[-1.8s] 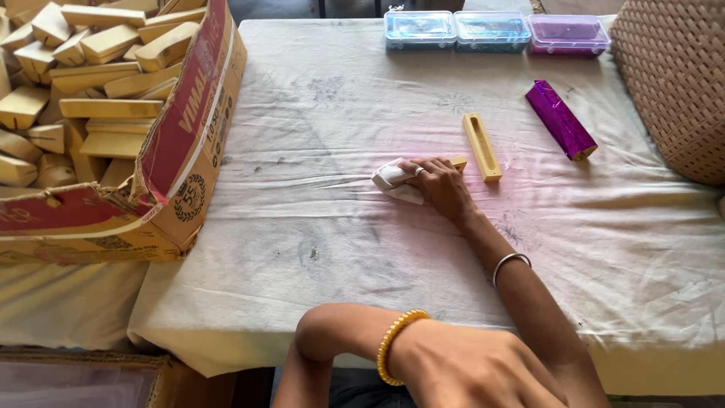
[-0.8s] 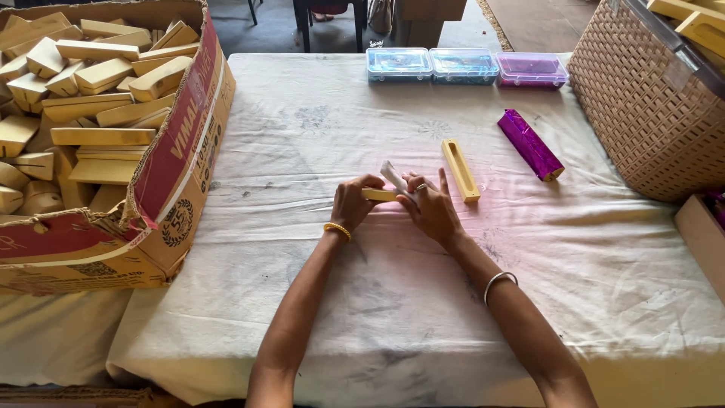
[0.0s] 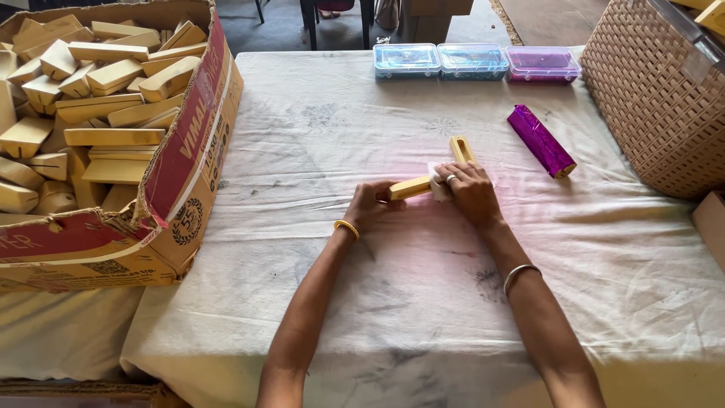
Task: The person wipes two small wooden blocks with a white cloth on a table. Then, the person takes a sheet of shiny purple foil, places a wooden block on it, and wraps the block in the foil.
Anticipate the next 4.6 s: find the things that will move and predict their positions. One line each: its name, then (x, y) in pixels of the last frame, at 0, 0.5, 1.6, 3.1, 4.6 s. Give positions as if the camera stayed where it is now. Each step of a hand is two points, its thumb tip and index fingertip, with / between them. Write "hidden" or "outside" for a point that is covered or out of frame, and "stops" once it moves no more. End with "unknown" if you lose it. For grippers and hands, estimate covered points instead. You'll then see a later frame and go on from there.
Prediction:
slotted wooden block: (412, 187) (409, 182) (406, 181) (421, 183) (408, 158)
left hand: (403, 204)/(402, 183) (397, 193)/(390, 196) (397, 184)/(384, 180) (389, 177)/(397, 155) (412, 174)/(415, 180)
right hand: (441, 181)/(436, 168) (439, 177)/(440, 170) (434, 181)/(430, 161) (394, 197)/(391, 185) (444, 158)/(425, 157)

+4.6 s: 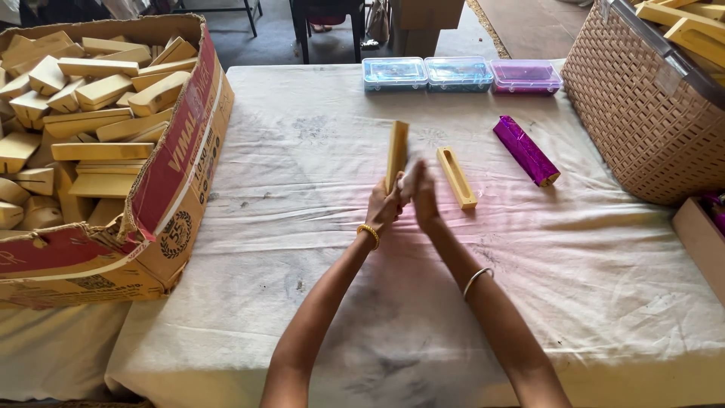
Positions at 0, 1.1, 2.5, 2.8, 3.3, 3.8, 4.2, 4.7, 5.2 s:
white cloth: (413, 180) (428, 189) (428, 178) (455, 169) (447, 175) (415, 177) (414, 192) (425, 188) (454, 179)
slotted wooden block: (397, 159) (427, 174) (428, 181) (439, 186) (431, 195) (420, 173) (429, 174) (434, 175) (433, 198)
left hand: (401, 174)/(404, 181) (413, 199)/(401, 197) (417, 205)/(404, 194) (430, 210)/(422, 185) (428, 221)/(415, 193) (405, 201)/(396, 194) (401, 208)/(397, 190) (410, 204)/(400, 207) (425, 215)/(407, 216)
right hand: (432, 159)/(413, 158) (464, 168)/(448, 159) (439, 168)/(426, 169) (467, 164)/(449, 163) (468, 161)/(450, 163) (426, 160)/(410, 165) (424, 167)/(418, 172) (435, 170)/(425, 173) (463, 161)/(455, 168)

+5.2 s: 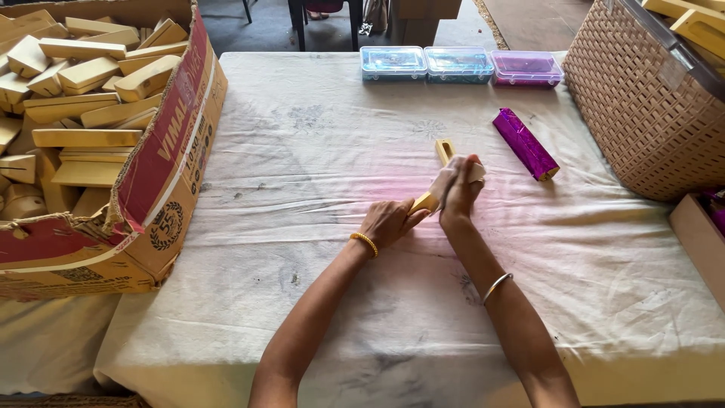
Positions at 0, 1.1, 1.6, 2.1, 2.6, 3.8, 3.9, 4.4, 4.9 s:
white cloth: (457, 176) (454, 175) (394, 191) (409, 186) (412, 186) (448, 170) (441, 177) (484, 160) (407, 193)
slotted wooden block: (435, 195) (441, 183) (378, 169) (407, 184) (407, 185) (408, 184) (401, 184) (365, 167) (348, 162)
slotted wooden block: (453, 168) (453, 168) (453, 168) (453, 168) (453, 168) (453, 168) (453, 168) (453, 168) (385, 193)
left hand: (427, 213)/(409, 213) (418, 209)/(407, 210) (374, 169)/(354, 151) (398, 178)/(395, 168) (401, 181)/(392, 185) (373, 169)/(382, 187) (361, 168)/(377, 195) (342, 159)/(343, 170) (367, 184)/(351, 158)
right hand: (466, 158)/(458, 164) (473, 155)/(448, 165) (380, 199)/(398, 189) (400, 190)/(416, 173) (406, 184)/(417, 171) (457, 155)/(445, 183) (452, 159)/(441, 170) (488, 142)/(497, 146) (408, 201)/(400, 186)

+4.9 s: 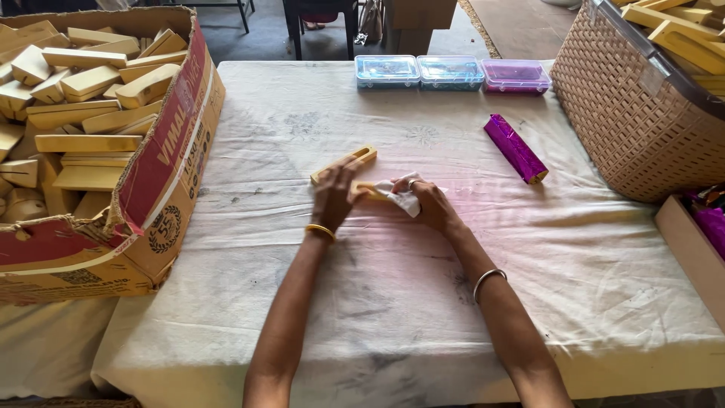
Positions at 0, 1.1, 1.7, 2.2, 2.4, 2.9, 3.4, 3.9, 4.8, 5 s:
white cloth: (403, 194) (388, 175) (404, 176) (420, 167) (414, 172) (438, 160) (428, 167) (415, 170) (425, 171) (407, 178)
slotted wooden block: (382, 192) (408, 181) (401, 184) (404, 181) (405, 181) (409, 180) (410, 182) (408, 184) (409, 183) (399, 194)
left hand: (364, 185)/(348, 159) (387, 194)/(371, 183) (390, 196)/(376, 179) (390, 196)/(377, 178) (390, 197)/(377, 179) (388, 196)/(381, 178) (386, 193)/(380, 177) (387, 196)/(385, 181) (392, 195)/(383, 178) (398, 205)/(385, 180)
right hand: (404, 202)/(396, 187) (389, 191)/(389, 184) (407, 181)/(400, 182) (421, 177)/(413, 178) (425, 181)/(421, 176) (433, 168)/(435, 172) (433, 177)/(432, 171) (423, 180)/(425, 169) (430, 177)/(431, 169) (411, 184)/(406, 177)

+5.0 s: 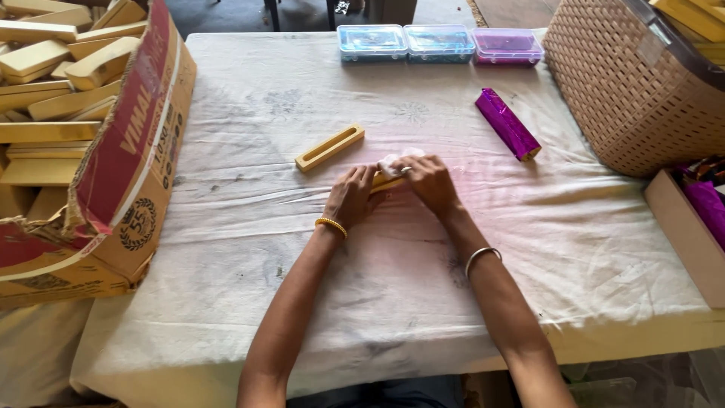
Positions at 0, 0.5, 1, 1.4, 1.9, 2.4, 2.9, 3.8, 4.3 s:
white cloth: (399, 163) (413, 156) (422, 166) (412, 166) (421, 152) (414, 159) (413, 152) (385, 164) (380, 170)
slotted wooden block: (391, 180) (397, 177) (403, 174) (401, 175) (390, 170) (386, 167) (388, 166) (399, 167) (398, 170)
left hand: (390, 192)/(376, 166) (398, 191)/(382, 172) (395, 191)/(389, 164) (375, 164)/(384, 179) (376, 182)/(378, 160) (367, 181)/(374, 156) (377, 173)/(371, 183) (349, 157)/(375, 170) (342, 155)/(375, 174)
right hand: (402, 169)/(397, 162) (416, 153)/(417, 158) (428, 142)/(424, 154) (383, 177)/(387, 165) (424, 154)/(415, 142) (398, 169)/(396, 154) (411, 159)/(409, 144) (375, 178)/(362, 155) (369, 186)/(356, 162)

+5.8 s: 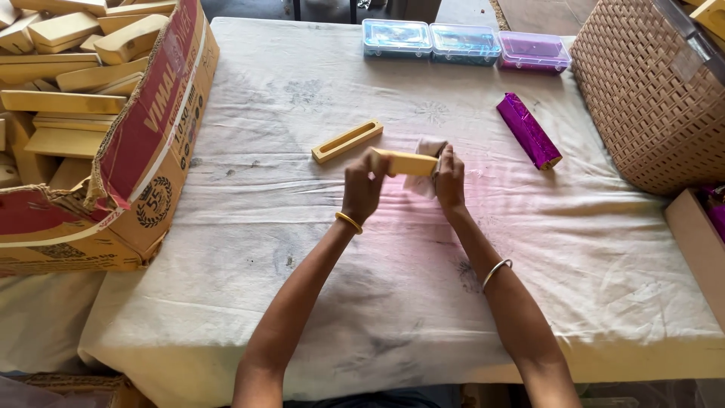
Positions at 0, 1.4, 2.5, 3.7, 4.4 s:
white cloth: (425, 168) (430, 135) (463, 133) (449, 147) (396, 155)
slotted wooden block: (404, 163) (419, 177) (418, 165) (412, 161) (419, 164)
left hand: (380, 150)/(384, 162) (417, 206)/(419, 161) (403, 181)/(399, 161) (397, 176)/(397, 155) (385, 176)/(381, 138)
right hand: (451, 146)/(435, 157) (427, 160)/(436, 132) (457, 138)/(461, 139) (437, 156)/(436, 155) (393, 176)/(378, 158)

